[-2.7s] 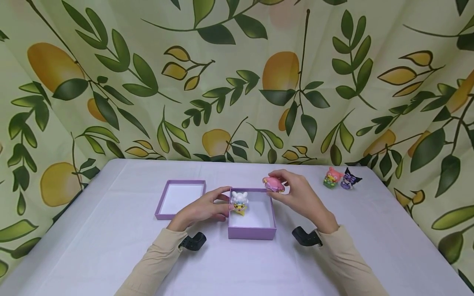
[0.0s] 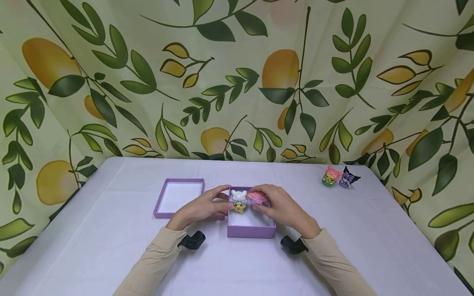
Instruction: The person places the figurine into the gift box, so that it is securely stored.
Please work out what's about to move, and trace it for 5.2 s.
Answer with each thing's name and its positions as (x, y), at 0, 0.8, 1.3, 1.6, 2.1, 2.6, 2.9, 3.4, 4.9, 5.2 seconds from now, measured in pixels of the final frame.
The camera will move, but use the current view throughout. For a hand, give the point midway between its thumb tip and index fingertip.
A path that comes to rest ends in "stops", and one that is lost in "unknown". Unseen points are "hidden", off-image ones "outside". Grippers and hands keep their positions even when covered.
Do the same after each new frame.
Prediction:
right hand: (254, 201) (254, 203) (254, 203) (254, 203) (254, 203) (256, 203) (255, 204) (255, 204) (261, 197) (264, 194)

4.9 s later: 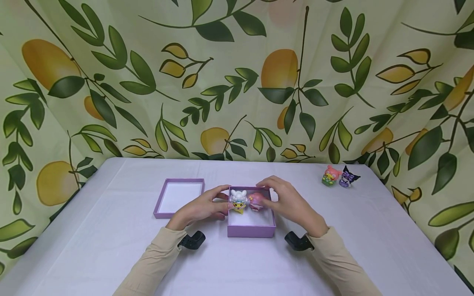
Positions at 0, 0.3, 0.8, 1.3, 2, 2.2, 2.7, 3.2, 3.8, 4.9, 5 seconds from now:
right hand: (260, 197) (263, 194) (270, 188) (280, 182) (292, 177) (296, 175) (305, 173) (314, 172) (322, 172) (331, 174) (331, 174)

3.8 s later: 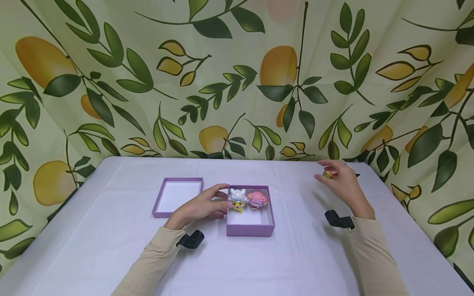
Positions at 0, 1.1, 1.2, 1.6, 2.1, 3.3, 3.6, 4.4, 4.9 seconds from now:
right hand: (322, 171) (331, 172) (331, 172) (331, 173) (333, 174) (331, 174) (334, 173) (330, 174) (328, 177)

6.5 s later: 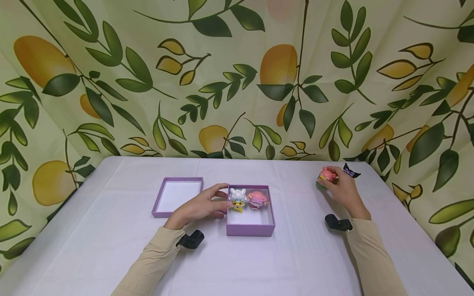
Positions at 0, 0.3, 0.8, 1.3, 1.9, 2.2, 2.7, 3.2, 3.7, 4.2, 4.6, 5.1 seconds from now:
coral, yellow and green figurine: (327, 178) (325, 177) (321, 175) (319, 173) (314, 172) (312, 172) (307, 171) (302, 171) (298, 172) (293, 172) (289, 174) (282, 177)
right hand: (328, 175) (326, 175) (322, 174) (320, 172) (315, 171) (312, 172) (307, 171) (302, 172) (297, 172) (292, 174) (287, 175) (279, 179)

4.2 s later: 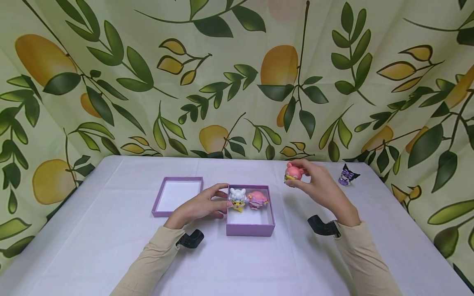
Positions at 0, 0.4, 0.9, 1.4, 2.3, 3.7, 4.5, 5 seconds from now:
coral, yellow and green figurine: (293, 173) (289, 174) (282, 177) (276, 181) (262, 190) (247, 205) (242, 211) (240, 213)
right hand: (292, 174) (287, 176) (279, 179) (273, 183) (259, 193) (243, 211) (240, 215) (244, 217)

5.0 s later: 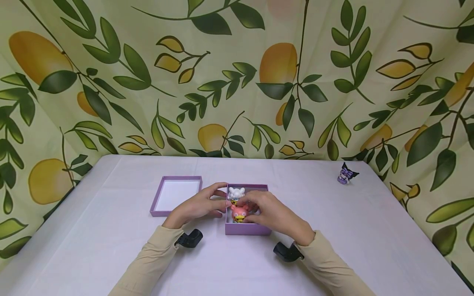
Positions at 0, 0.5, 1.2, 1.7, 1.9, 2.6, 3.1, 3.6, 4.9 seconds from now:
right hand: (243, 217) (241, 216) (241, 214) (243, 215) (244, 213) (249, 205) (255, 199) (263, 192) (285, 176)

